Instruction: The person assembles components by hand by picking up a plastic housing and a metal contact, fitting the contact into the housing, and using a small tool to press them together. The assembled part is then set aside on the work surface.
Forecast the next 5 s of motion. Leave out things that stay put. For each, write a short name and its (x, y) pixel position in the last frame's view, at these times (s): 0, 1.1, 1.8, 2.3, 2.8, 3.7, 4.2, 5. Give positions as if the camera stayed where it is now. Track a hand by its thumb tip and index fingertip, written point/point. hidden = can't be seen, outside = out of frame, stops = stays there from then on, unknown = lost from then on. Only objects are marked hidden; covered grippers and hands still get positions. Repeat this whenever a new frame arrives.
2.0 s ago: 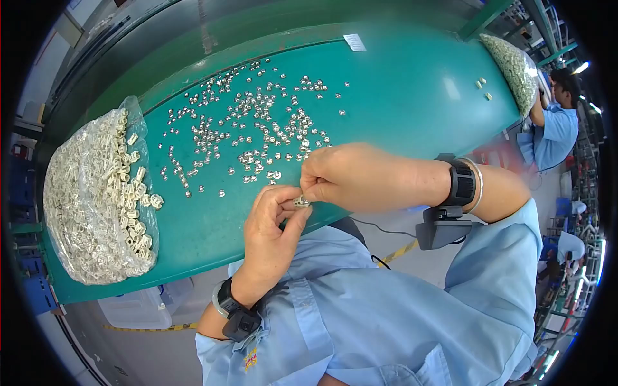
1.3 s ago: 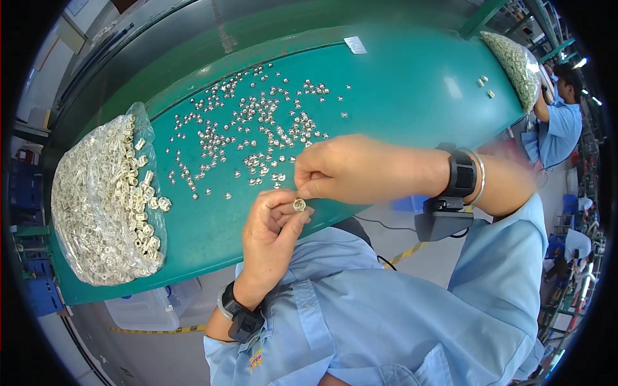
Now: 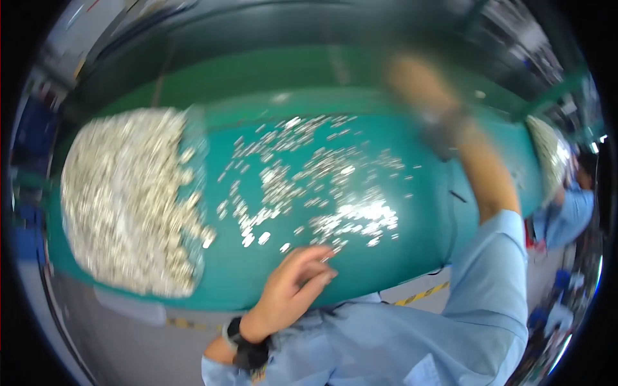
cream plastic housing: (208, 235) hidden (321, 277) (323, 274) (338, 273) (358, 259) stops
small round metal contact: hidden hidden (390, 232) hidden hidden (380, 266) (369, 264) (368, 265)
left hand: (324, 278)/(326, 247) (271, 282)/(262, 271) (330, 290)/(333, 269) (334, 288)/(333, 265) (349, 289)/(351, 266) (363, 272)/(363, 252) stops
right hand: (391, 79)/(389, 67) (270, 295)/(268, 280) (397, 237)/(397, 228) (393, 266)/(396, 257) (400, 280)/(404, 276) (388, 267)/(384, 262) (378, 266)/(378, 261) (376, 266)/(377, 260)

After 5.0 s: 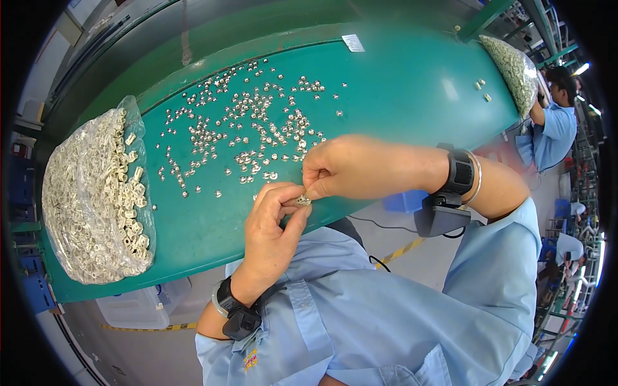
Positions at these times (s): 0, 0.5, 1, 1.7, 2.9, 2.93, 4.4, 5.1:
cream plastic housing: (303, 201) (300, 201) (293, 203) (298, 187) (289, 208) (291, 206) (292, 196) (290, 198)
small round metal contact: (305, 196) hidden hidden hidden (352, 173) (348, 175) (296, 193) (293, 195)
left hand: (305, 209)/(301, 188) (302, 214)/(295, 192) (293, 214)/(286, 191) (286, 202)/(300, 182) (291, 221)/(286, 200) (293, 220)/(287, 199) (297, 205)/(286, 186) (294, 206)/(287, 189)
right hand: (312, 194)/(317, 189) (305, 198)/(314, 190) (313, 192)/(313, 188) (359, 172)/(354, 166) (358, 170)/(360, 168) (354, 172)/(355, 170) (298, 188)/(300, 193) (295, 192)/(302, 196)

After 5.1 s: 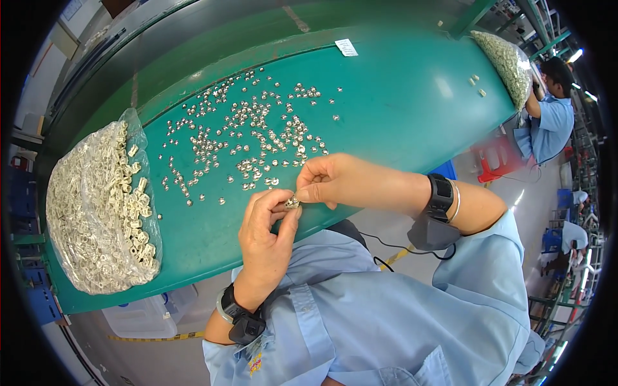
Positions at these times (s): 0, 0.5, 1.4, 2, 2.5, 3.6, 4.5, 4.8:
cream plastic housing: (292, 203) (289, 202) (289, 204) (282, 75) hidden (349, 19) stops
cream plastic housing: hidden hidden hidden hidden hidden (180, 215) (278, 212) (272, 209)
small round metal contact: (335, 118) (335, 118) (335, 118) hidden hidden (337, 118) (360, 186) (357, 191)
left hand: (296, 210)/(288, 193) (295, 210)/(285, 192) (294, 218)/(279, 187) (263, 217)/(239, 178) (169, 218)/(167, 205) (188, 223)/(179, 202) (283, 222)/(281, 200) (278, 218)/(275, 197)
right hand: (296, 196)/(303, 200) (292, 200)/(300, 202) (298, 195)/(298, 191) (286, 79)/(282, 67) (299, 30)/(298, 21) (347, 119)/(343, 115) (372, 217)/(366, 190) (366, 210)/(361, 190)

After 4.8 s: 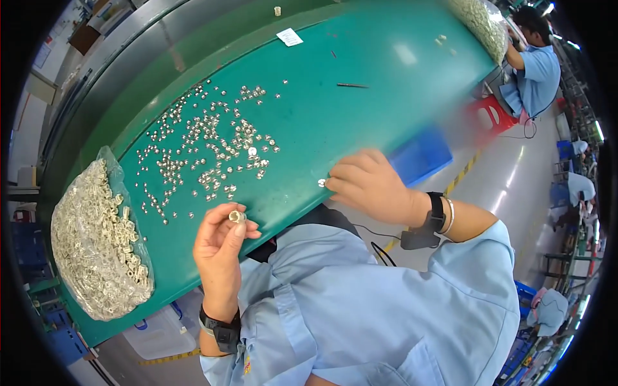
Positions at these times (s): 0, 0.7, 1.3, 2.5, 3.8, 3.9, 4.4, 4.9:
cream plastic housing: (236, 217) (241, 217) (246, 216) (253, 208) stops
small round metal contact: (322, 182) (327, 176) (333, 170) (260, 205) stops
left hand: (242, 224)/(236, 205) (246, 224)/(240, 204) (251, 225)/(246, 208) (261, 216)/(249, 200) stops
right hand: (338, 200)/(325, 181) (347, 198)/(341, 190) (338, 175)/(336, 168) (262, 208)/(262, 205) (261, 202)/(263, 202) (262, 202)/(263, 204) (262, 202)/(267, 202) (263, 206)/(269, 203)

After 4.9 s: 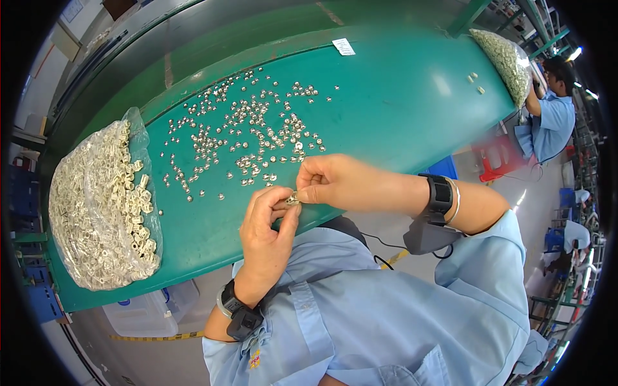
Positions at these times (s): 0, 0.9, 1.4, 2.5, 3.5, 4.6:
cream plastic housing: (293, 199) (311, 204) (277, 17) (324, 12) stops
cream plastic housing: hidden hidden hidden (139, 203) (258, 216) (279, 197)
left hand: (296, 207)/(288, 191) (294, 224)/(272, 183) (217, 223)/(203, 196) (142, 211)/(137, 198) (264, 222)/(259, 207) (286, 204)/(274, 185)
right hand: (300, 198)/(305, 197) (301, 217)/(291, 202) (281, 27)/(282, 21) (340, 100)/(338, 95) (327, 149)/(322, 142) (291, 188)/(290, 188)

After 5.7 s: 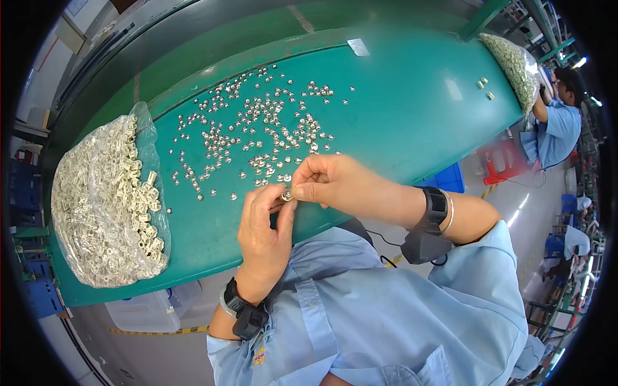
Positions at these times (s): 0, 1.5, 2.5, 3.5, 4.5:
cream plastic housing: (287, 195) (285, 196) (277, 201) (274, 210) (277, 208)
small round metal contact: (289, 191) (285, 189) hidden (361, 148) (364, 158)
left hand: (291, 201)/(280, 185) (288, 203)/(280, 186) (279, 209)/(266, 187) (280, 219)/(276, 203) (282, 213)/(275, 198)
right hand: (291, 190)/(293, 191) (292, 198)/(301, 193) (313, 184)/(312, 182) (373, 119)/(354, 113) (371, 156)/(374, 152)

